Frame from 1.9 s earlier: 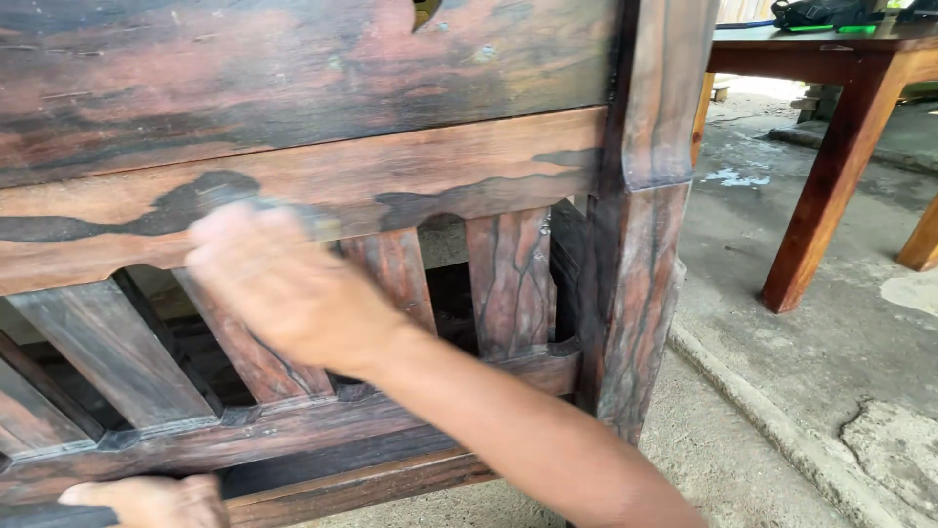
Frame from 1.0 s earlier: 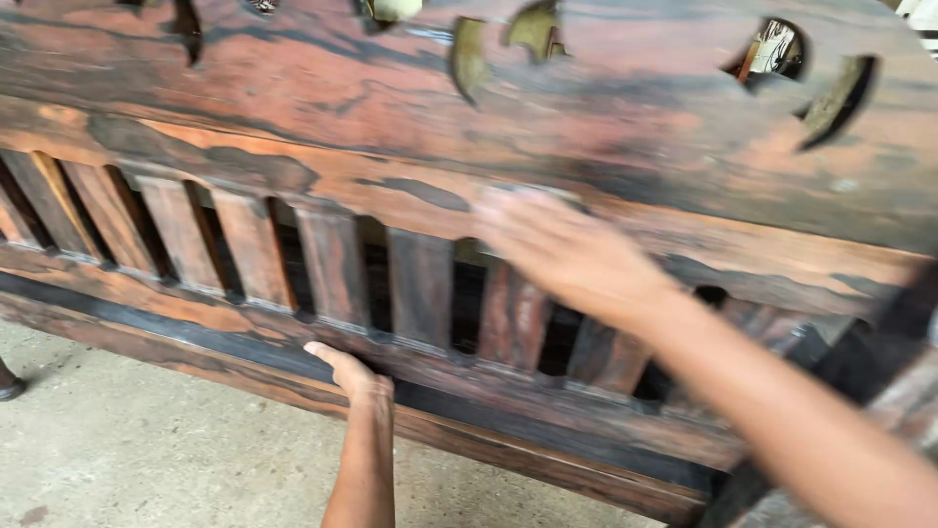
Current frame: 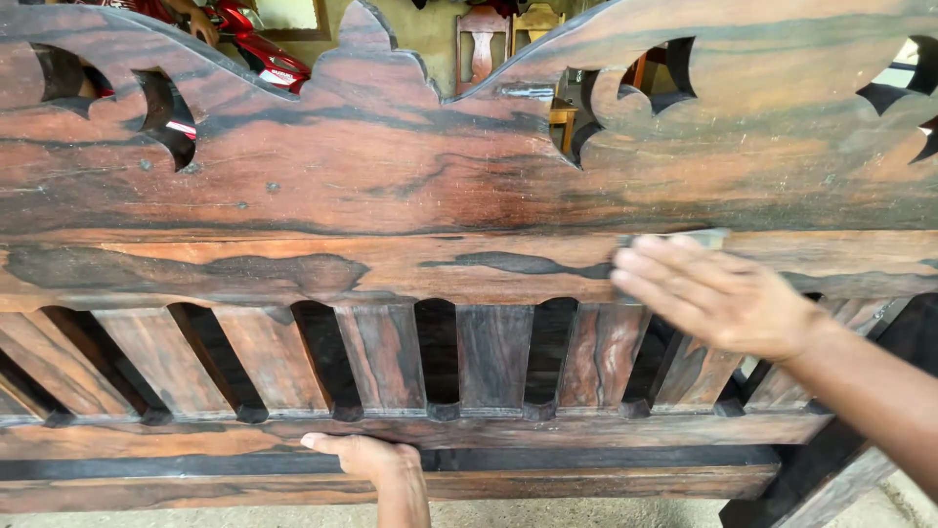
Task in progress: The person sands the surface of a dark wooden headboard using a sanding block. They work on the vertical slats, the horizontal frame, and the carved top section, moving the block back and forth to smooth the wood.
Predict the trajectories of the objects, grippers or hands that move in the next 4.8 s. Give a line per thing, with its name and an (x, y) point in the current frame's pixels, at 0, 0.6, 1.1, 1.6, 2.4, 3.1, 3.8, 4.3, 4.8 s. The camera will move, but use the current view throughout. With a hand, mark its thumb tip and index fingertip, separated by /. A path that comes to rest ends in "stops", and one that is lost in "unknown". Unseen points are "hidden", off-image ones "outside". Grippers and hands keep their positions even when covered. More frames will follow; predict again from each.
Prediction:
folded gray sandpaper: (677, 243) (770, 250) (588, 245) (652, 240) (632, 376) (678, 378) (519, 262) (473, 257) (574, 259)
left hand: (300, 441)/(332, 408) (301, 447)/(333, 414) (299, 438)/(326, 407) (302, 439)/(335, 409) (452, 444)/(442, 433) (639, 400)/(620, 387) (501, 345)/(446, 330) (507, 346)/(451, 330) (508, 344)/(454, 330)
right hand: (661, 279)/(604, 269) (762, 284)/(720, 264) (605, 296)/(563, 276) (685, 241)/(656, 219) (659, 369)/(649, 349) (668, 378)/(664, 371) (549, 274)/(552, 260) (500, 272)/(500, 264) (590, 251)/(601, 258)

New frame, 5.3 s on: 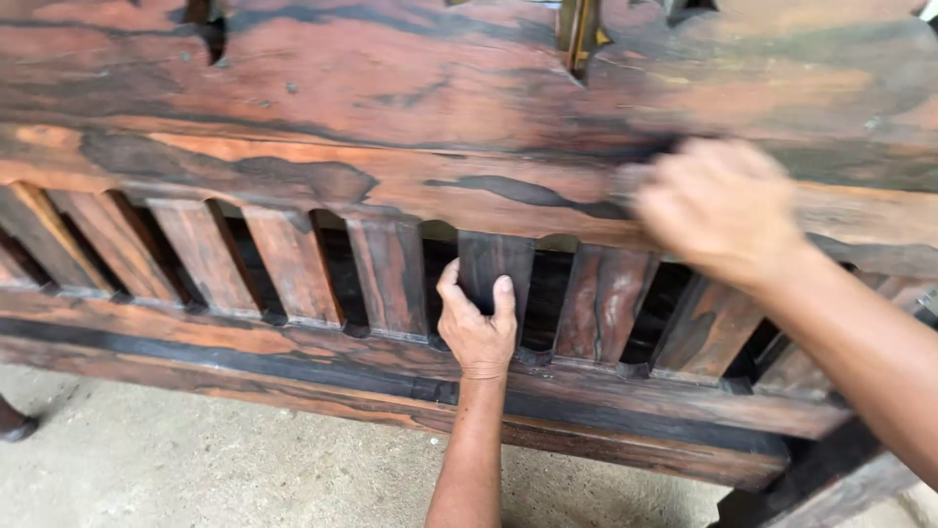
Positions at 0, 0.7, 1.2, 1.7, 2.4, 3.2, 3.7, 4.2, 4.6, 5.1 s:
folded gray sandpaper: (623, 183) (608, 194) (502, 182) (605, 186) (759, 193) (861, 287) outside outside outside outside
left hand: (503, 276)/(457, 260) (505, 274)/(460, 256) (500, 274)/(458, 257) (511, 271)/(469, 256) (487, 276)/(448, 261) (881, 297)/(886, 257) (907, 203)/outside outside outside outside
right hand: (650, 195)/(656, 199) (623, 187)/(612, 170) (517, 184)/(513, 168) (387, 268)/(397, 260) (786, 221)/(771, 182) (891, 379)/(927, 317) outside outside outside outside

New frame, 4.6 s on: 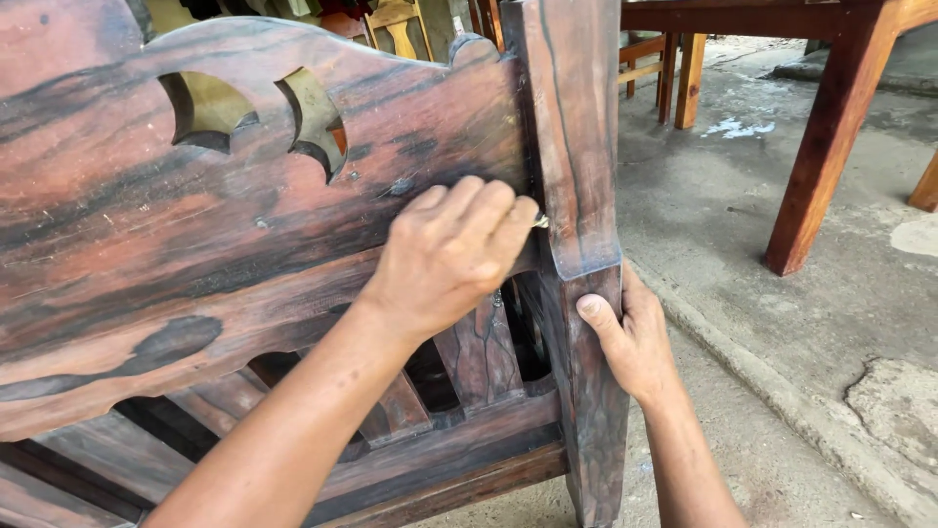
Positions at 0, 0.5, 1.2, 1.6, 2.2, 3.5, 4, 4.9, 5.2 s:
folded gray sandpaper: (539, 221) (537, 227) (384, 271) (492, 242) (417, 390) hidden (629, 346) (508, 300) (480, 133)
left hand: (514, 225)/(522, 204) (515, 226)/(522, 208) (384, 263)/(390, 252) (464, 245)/(464, 233) (422, 392)/(403, 376) unknown
right hand: (582, 300)/(586, 260) (584, 303)/(584, 271) (585, 308)/(587, 271) (594, 310)/(590, 275) (423, 440)/(437, 380) unknown

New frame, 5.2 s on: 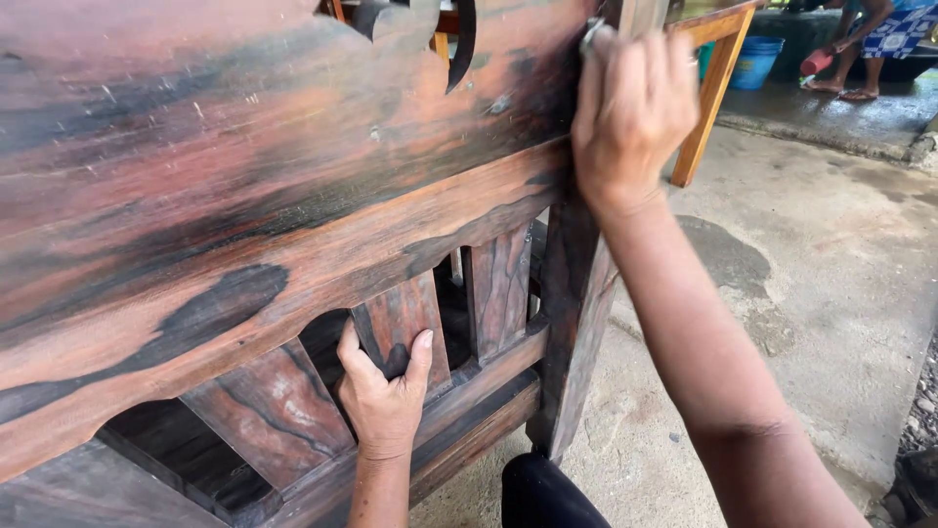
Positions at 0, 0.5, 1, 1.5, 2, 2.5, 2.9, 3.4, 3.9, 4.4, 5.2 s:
folded gray sandpaper: (595, 32) (552, 378) (536, 424) (530, 404) (527, 389) (516, 411) (521, 403) (510, 400) (583, 210) (569, 53) (577, 4)
left hand: (427, 336)/(353, 313) (455, 372)/(386, 344) (523, 421)/(509, 389) (519, 401)/(499, 385) (487, 376)/(481, 394) (481, 393)/(477, 400) (485, 384)/(477, 387) (475, 379)/(472, 411) (448, 328)/(403, 325) (422, 334)/(368, 311) (422, 335)/(368, 313)
right hand: (600, 63)/(606, 81) (552, 350)/(538, 334) (521, 396)/(517, 395) (534, 384)/(532, 392) (594, 387)/(555, 366) (545, 394)/(529, 376) (583, 429)/(529, 374) (552, 394)/(541, 364) (611, 240)/(600, 199) (575, 94)/(593, 13) (589, 50)/outside

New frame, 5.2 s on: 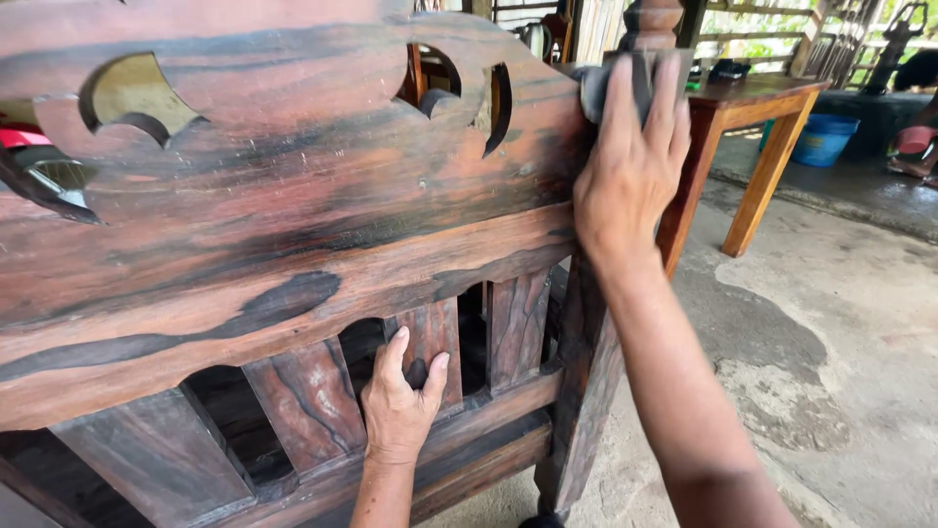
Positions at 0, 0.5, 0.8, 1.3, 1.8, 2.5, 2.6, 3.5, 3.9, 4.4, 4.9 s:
folded gray sandpaper: (608, 91) (607, 111) (593, 267) (620, 173) (628, 80) (631, 220) (626, 195) (600, 290) (608, 319) (602, 283) (594, 270)
right hand: (617, 127)/(627, 62) (610, 157)/(619, 92) (608, 289)/(601, 240) (603, 218)/(600, 162) (660, 155)/(633, 99) (630, 280)/(595, 263) (628, 271)/(595, 251) (620, 323)/(595, 312) (615, 365)/(585, 339) (596, 331)/(573, 290) (586, 320)/(571, 284)

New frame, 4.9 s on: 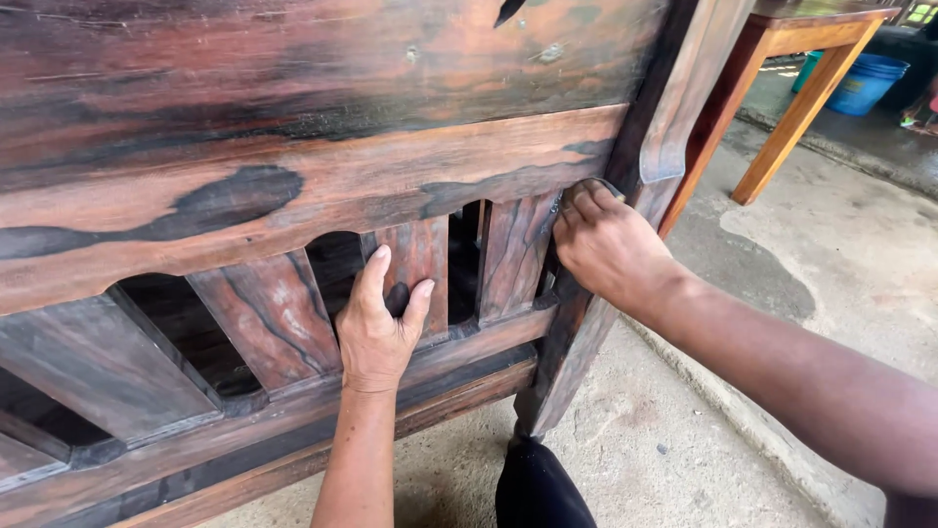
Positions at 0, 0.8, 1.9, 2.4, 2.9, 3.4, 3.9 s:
folded gray sandpaper: (598, 192) (602, 197) outside (690, 169) (659, 54) outside (646, 168)
right hand: (582, 247)/(570, 206) (584, 257)/(559, 210) (620, 34)/outside (699, 169)/(705, 124) (646, 114)/(622, 75) (709, 11)/outside (652, 228)/(614, 184)

